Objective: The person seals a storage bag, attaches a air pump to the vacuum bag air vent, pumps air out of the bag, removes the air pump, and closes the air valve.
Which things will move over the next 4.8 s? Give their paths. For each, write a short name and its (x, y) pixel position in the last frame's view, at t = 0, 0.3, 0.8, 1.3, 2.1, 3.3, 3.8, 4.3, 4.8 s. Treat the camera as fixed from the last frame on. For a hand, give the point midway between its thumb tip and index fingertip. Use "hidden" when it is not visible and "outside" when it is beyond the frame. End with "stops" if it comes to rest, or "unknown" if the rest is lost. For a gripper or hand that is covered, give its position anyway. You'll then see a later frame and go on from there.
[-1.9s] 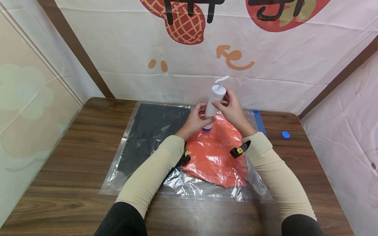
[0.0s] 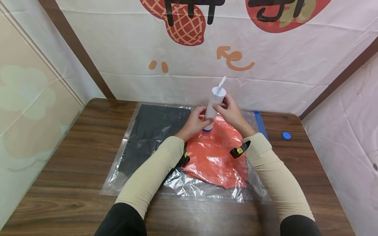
left hand: (204, 114) (205, 111) (204, 113) (204, 112) (205, 113) (207, 106) stops
right hand: (207, 98) (205, 98) (205, 99) (205, 97) (214, 83) (204, 87) (208, 60) (216, 28) (215, 27)

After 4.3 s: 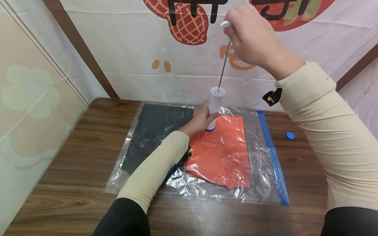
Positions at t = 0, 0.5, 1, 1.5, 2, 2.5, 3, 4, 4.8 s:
right hand: (219, 27) (219, 26) (211, 68) (207, 86) (208, 78) (213, 46) (217, 23) (208, 87) (215, 52)

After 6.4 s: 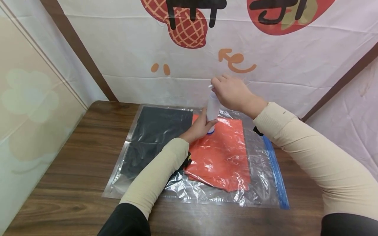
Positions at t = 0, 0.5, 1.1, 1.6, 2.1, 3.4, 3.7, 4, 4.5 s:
right hand: (206, 90) (209, 68) (216, 40) (212, 61) (207, 87) (217, 35) (215, 42) (211, 67) (206, 89)

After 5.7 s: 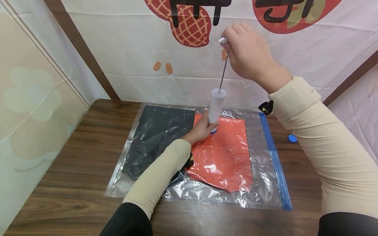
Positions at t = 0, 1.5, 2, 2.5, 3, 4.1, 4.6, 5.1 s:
right hand: (215, 42) (214, 54) (218, 25) (215, 48) (210, 85) (220, 35) (223, 25) (211, 72)

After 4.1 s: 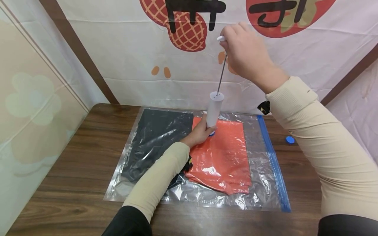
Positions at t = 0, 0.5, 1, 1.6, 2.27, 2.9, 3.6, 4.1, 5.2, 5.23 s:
right hand: (215, 41) (217, 31) (208, 76) (204, 91) (213, 53) (213, 49) (206, 90) (206, 84) (215, 32) (215, 33)

